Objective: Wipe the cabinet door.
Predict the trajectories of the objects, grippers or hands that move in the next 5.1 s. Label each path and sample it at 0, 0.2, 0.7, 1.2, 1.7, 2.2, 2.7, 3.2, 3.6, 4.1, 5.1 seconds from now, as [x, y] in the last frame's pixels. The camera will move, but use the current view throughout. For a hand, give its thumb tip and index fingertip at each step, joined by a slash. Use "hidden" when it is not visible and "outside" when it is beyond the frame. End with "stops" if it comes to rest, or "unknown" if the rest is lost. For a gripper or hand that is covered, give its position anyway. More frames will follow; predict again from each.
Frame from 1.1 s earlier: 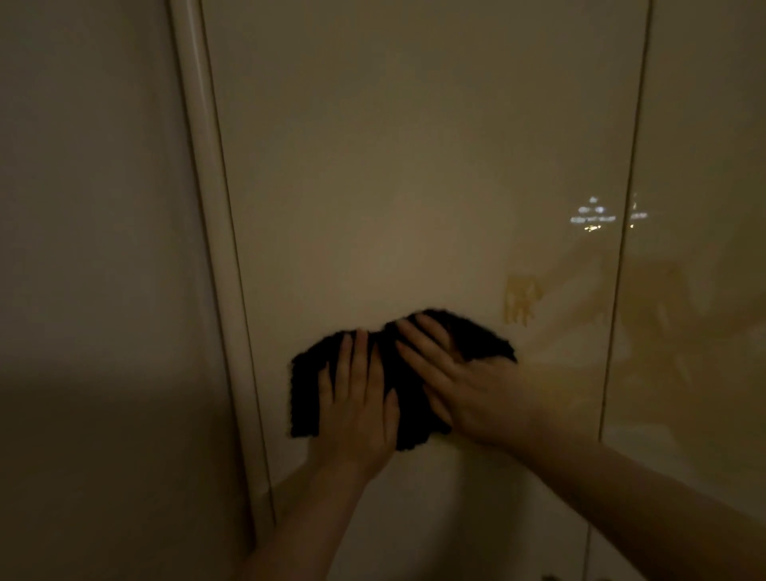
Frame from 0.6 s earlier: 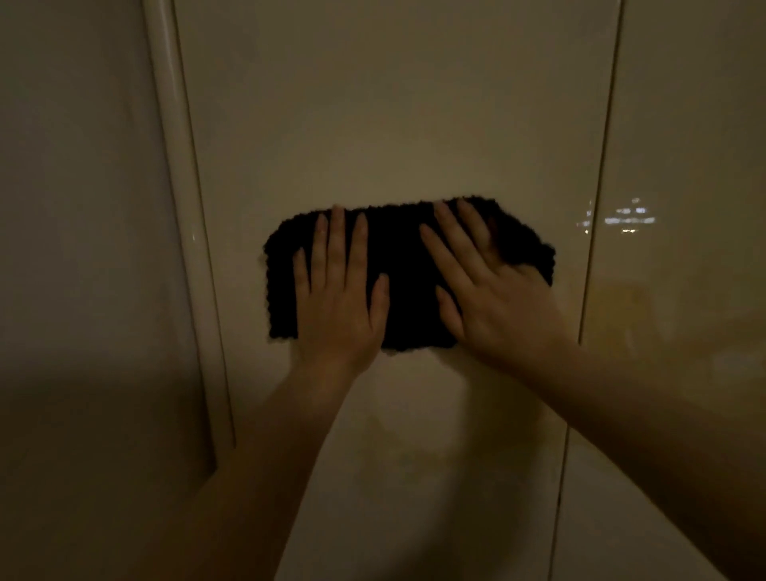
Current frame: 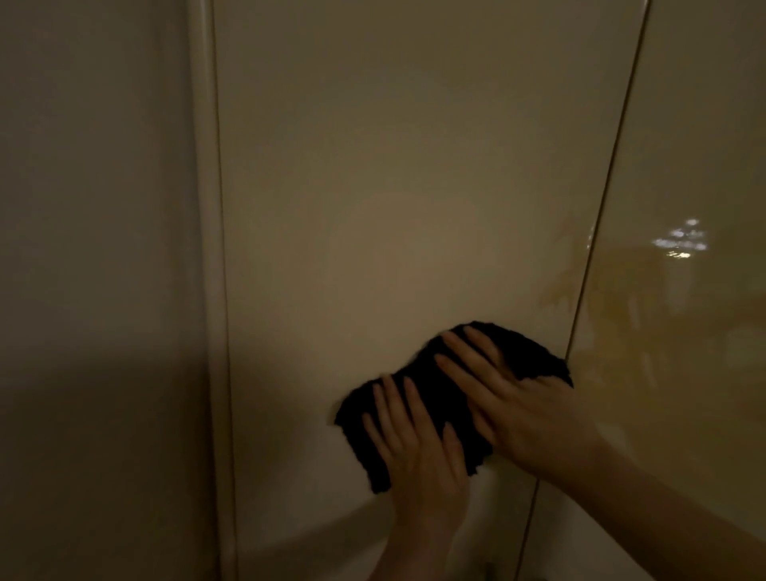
black cleaning cloth: [445, 405] [475, 349] [483, 317] [453, 348] [388, 274] [506, 433] outside [753, 267] [693, 417] outside outside
left hand: [438, 416]/[402, 375] [472, 366]/[442, 321] [457, 322]/[443, 269] [434, 345]/[424, 290] [367, 270]/[351, 218] [496, 421]/[478, 365] [739, 546]/[700, 471] [704, 260]/[659, 197] [655, 401]/[623, 340] [762, 144]/[731, 66] outside
right hand: [467, 396]/[441, 346] [496, 338]/[473, 290] [514, 317]/[513, 262] [481, 353]/[478, 301] [423, 280]/[428, 229] [544, 449]/[541, 393] outside outside [723, 422]/[730, 355] outside outside

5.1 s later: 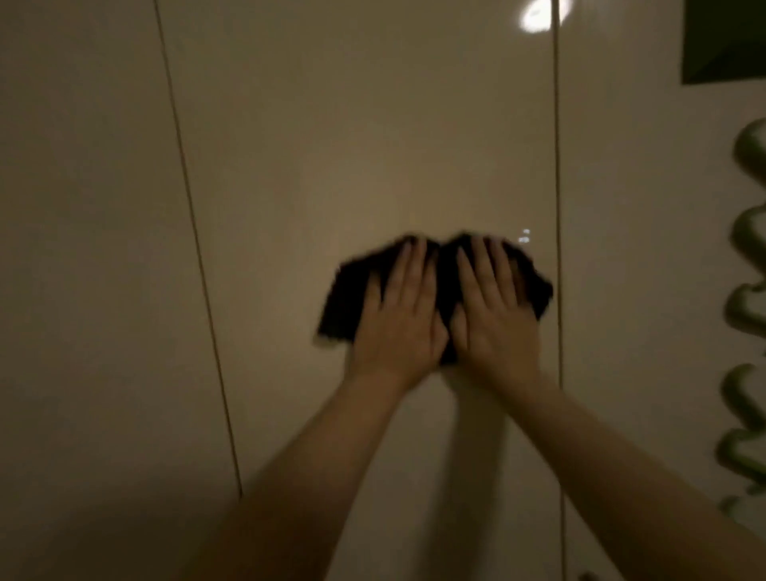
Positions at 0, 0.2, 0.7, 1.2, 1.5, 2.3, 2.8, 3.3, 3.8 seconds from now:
black cleaning cloth: [439, 300] [439, 233] [476, 482] [447, 362] [419, 238] [325, 430] [217, 480] [94, 556] outside
left hand: [435, 314]/[422, 261] [433, 239]/[417, 184] [463, 481]/[450, 428] [436, 376]/[431, 318] [400, 246]/[397, 188] [309, 436]/[317, 389] [211, 492]/[233, 441] [83, 472]/[135, 465] outside
right hand: [457, 299]/[462, 252] [463, 227]/[469, 177] [500, 478]/[497, 429] [465, 366]/[458, 316] [445, 235]/[445, 185] [350, 436]/[369, 395] [238, 501]/[277, 476] [120, 494]/[82, 495] outside

